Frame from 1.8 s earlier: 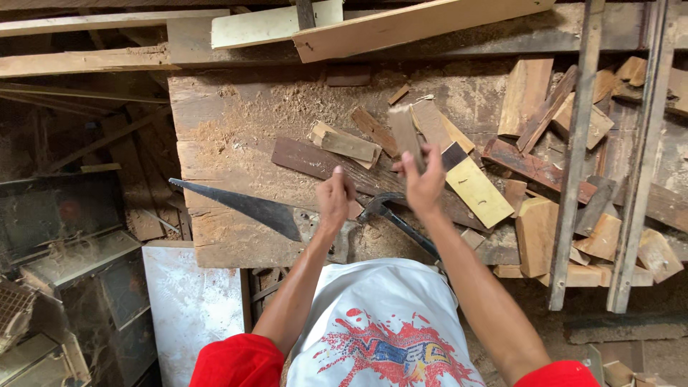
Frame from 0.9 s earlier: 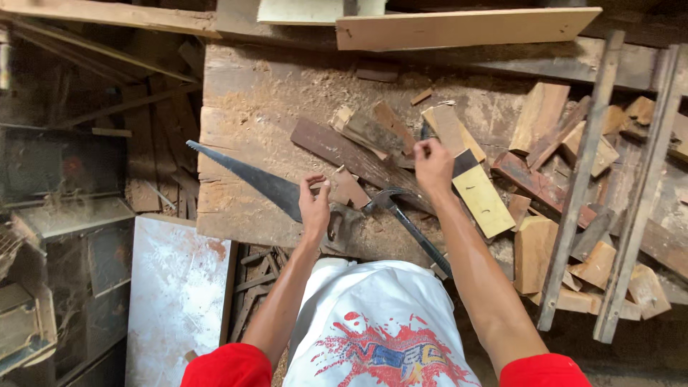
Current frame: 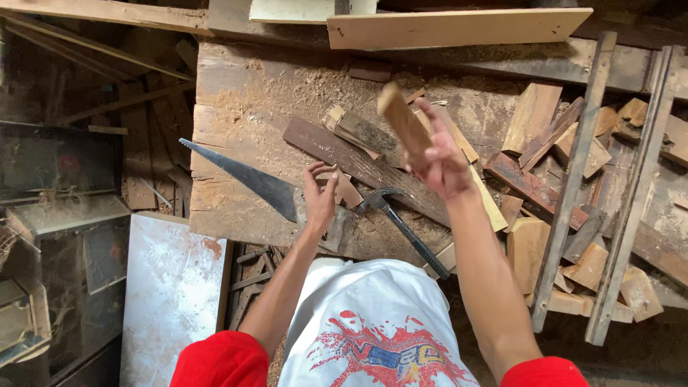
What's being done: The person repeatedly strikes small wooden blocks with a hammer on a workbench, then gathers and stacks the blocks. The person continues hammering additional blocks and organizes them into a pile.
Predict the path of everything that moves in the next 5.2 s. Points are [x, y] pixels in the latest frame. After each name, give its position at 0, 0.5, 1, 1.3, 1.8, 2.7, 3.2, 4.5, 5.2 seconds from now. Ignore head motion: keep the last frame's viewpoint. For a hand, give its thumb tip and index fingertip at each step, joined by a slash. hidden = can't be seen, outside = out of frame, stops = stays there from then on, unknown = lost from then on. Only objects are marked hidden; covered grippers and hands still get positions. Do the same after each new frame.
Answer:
dark pen: hidden hidden [413, 135] [413, 135] [415, 140] [418, 147] [409, 154] stops
pale yellow board with dark block attached: [488, 204] [488, 204] [488, 204] [488, 204] [488, 204] [488, 204] [488, 204] [488, 204] [466, 187]
brown wood slat: [404, 126] [382, 105] [355, 132] [370, 121] [404, 100] [398, 97] stops
stack of pale wood slats: [350, 133] [350, 133] [350, 133] [350, 130] [369, 116] stops
tan wood slat: [347, 190] [347, 190] [347, 190] [347, 190] [347, 190] [334, 176] [366, 167] [387, 128] [343, 112]
left hand: [335, 175]/[324, 165] [349, 168]/[345, 160] [323, 191]/[322, 188] [325, 191]/[324, 189] [325, 189]/[324, 187] [347, 186]/[324, 170] [357, 174]/[355, 155] [392, 144]/[391, 143] [365, 138]/[348, 134]
right hand: [425, 155]/[414, 114] [389, 125]/[391, 104] [362, 155]/[353, 142] [381, 156]/[369, 152] [400, 143]/[399, 121] [416, 161]/[424, 154] [412, 186]/[412, 165] [400, 193]/[403, 170] [441, 192]/[465, 163]

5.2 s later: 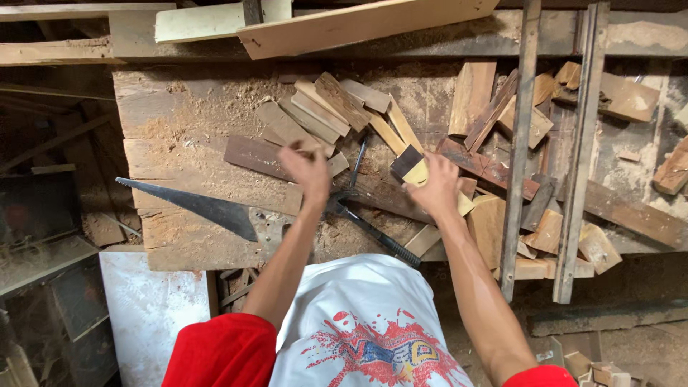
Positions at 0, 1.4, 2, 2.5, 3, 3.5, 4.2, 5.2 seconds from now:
pale yellow board with dark block attached: [428, 181] [287, 111] [252, 119] [259, 131] stops
tan wood slat: [285, 126] hidden [284, 148] stops
yellowish wood slat: [405, 126] [404, 119] [394, 134] [347, 146] [289, 141] [303, 146] [307, 172] [307, 172]
yellowish wood slat: [386, 132] [390, 133] [385, 132] [312, 138] [278, 141] stops
light brown wood slat: [423, 241] [423, 241] [423, 241] [423, 241] [423, 241] [423, 241] [455, 228] [411, 189]
left hand: [320, 144]/[302, 142] [292, 121]/[273, 113] [290, 144]/[262, 126] [328, 155]/[333, 145] [301, 152]/[297, 147] [325, 172]/[305, 146] [413, 250]/[416, 221] [376, 174]/[376, 172]
right hand: [407, 187]/[426, 154] [391, 154]/[413, 125] [381, 157]/[397, 149] [338, 172]/[349, 152] [319, 161]/[310, 149] [429, 214]/[429, 208] [413, 228]/[441, 221] [425, 217]/[420, 203]

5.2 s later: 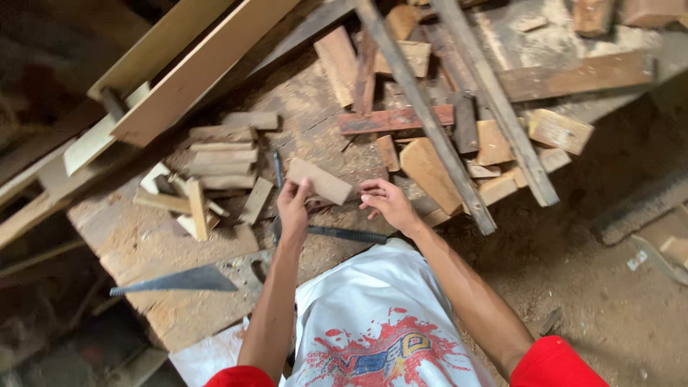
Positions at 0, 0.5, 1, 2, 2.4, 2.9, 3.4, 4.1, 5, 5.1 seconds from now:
light brown wood slat: [319, 182] [291, 143] [238, 141] [232, 157] stops
thin reddish wood strip: hidden hidden hidden hidden hidden hidden [392, 162] [372, 102] [380, 160] [378, 159]
left hand: [306, 181]/[309, 178] [312, 181]/[308, 174] [285, 210]/[290, 202] [350, 207]/[351, 196] [349, 209]/[351, 202] [370, 201]/[372, 189] [387, 178]/[384, 160] [361, 142]/[357, 138] [371, 170]/[370, 176] [371, 171]/[371, 178]
right hand: [366, 198]/[360, 187] [324, 163]/[321, 154] [299, 160]/[270, 141] [362, 208]/[363, 208] [366, 209]/[368, 208] [383, 202]/[386, 196] [385, 194]/[391, 180] [389, 186]/[393, 176] [384, 170]/[378, 172] [384, 169]/[378, 172]

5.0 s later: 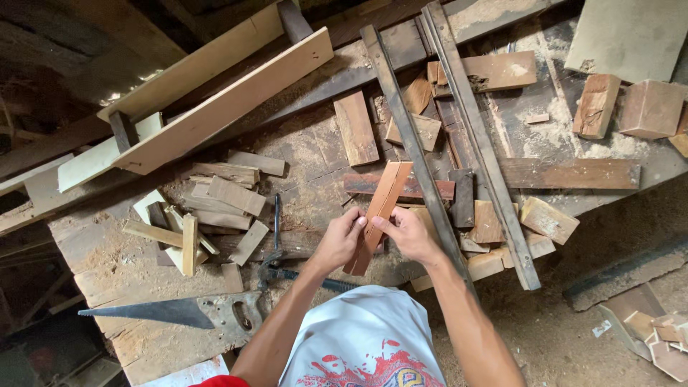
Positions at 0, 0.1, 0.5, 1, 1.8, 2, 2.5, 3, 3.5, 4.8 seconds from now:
thin reddish wood strip: [373, 215] [370, 214] [360, 219] [311, 207] [233, 188] [223, 195] [245, 196] stops
thin reddish wood strip: [384, 219] [382, 217] [374, 222] [401, 210] [259, 183] [246, 180] [270, 183] stops
long red-brown wood block: [399, 186] [399, 186] [399, 186] [399, 186] [399, 186] [399, 186] [401, 178] [380, 179] [365, 173] [329, 191]
left hand: [363, 217]/[362, 221] [363, 218]/[362, 225] [362, 210]/[372, 218] [305, 192]/[319, 201] [261, 208]/[257, 194] [252, 206]/[231, 190] [344, 194]/[335, 175] [338, 181]/[312, 165] [359, 175]/[362, 176] [345, 197]/[327, 178]
right hand: [376, 219]/[370, 219] [376, 218]/[370, 220] [368, 223]/[367, 235] [397, 213]/[392, 227] [287, 222]/[273, 187] [277, 227]/[263, 208] [386, 184]/[390, 163] [371, 188]/[377, 163] [360, 182]/[352, 161] [355, 224]/[352, 196]

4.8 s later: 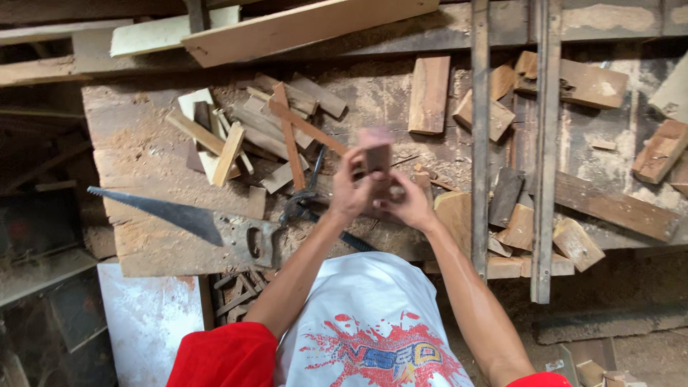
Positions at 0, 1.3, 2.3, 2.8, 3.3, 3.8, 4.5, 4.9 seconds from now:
black claw hammer: [339, 232] [339, 232] [384, 198] [396, 216] [387, 230] [389, 223] [377, 226] [378, 227]
short pale wood slat: [282, 175] hidden [288, 203] [342, 212] [343, 207] [340, 210] [343, 206] [339, 211]
thin reddish wood strip: [289, 137] [274, 145] [268, 156] stops
long red-brown wood block: [376, 161] [416, 150] stops
left hand: [380, 173]/[366, 148] [301, 185]/[287, 165] [317, 188]/[319, 175] [360, 198]/[365, 188] [361, 196]/[365, 186] [359, 197]/[362, 186] [361, 196]/[360, 193] [361, 197]/[364, 186]
right hand: [379, 203]/[383, 174] [383, 178]/[388, 159] [388, 233]/[393, 232] [402, 244]/[408, 241] [397, 257]/[400, 252] [397, 253]/[403, 242] [392, 248]/[409, 246] [392, 249]/[407, 247]

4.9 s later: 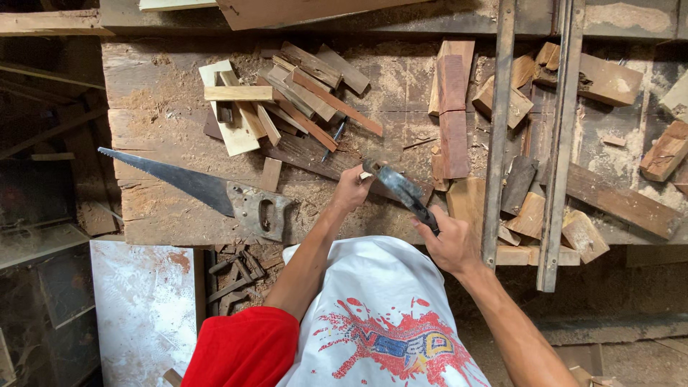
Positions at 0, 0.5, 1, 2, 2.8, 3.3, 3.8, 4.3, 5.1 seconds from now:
black claw hammer: [403, 193] [393, 197] [401, 194] [416, 186] [403, 189] [395, 193] [392, 194] [394, 188] [403, 186]
right hand: [412, 220]/[426, 221] [411, 224]/[421, 219] [416, 222]/[428, 222] [417, 218]/[429, 218] stops

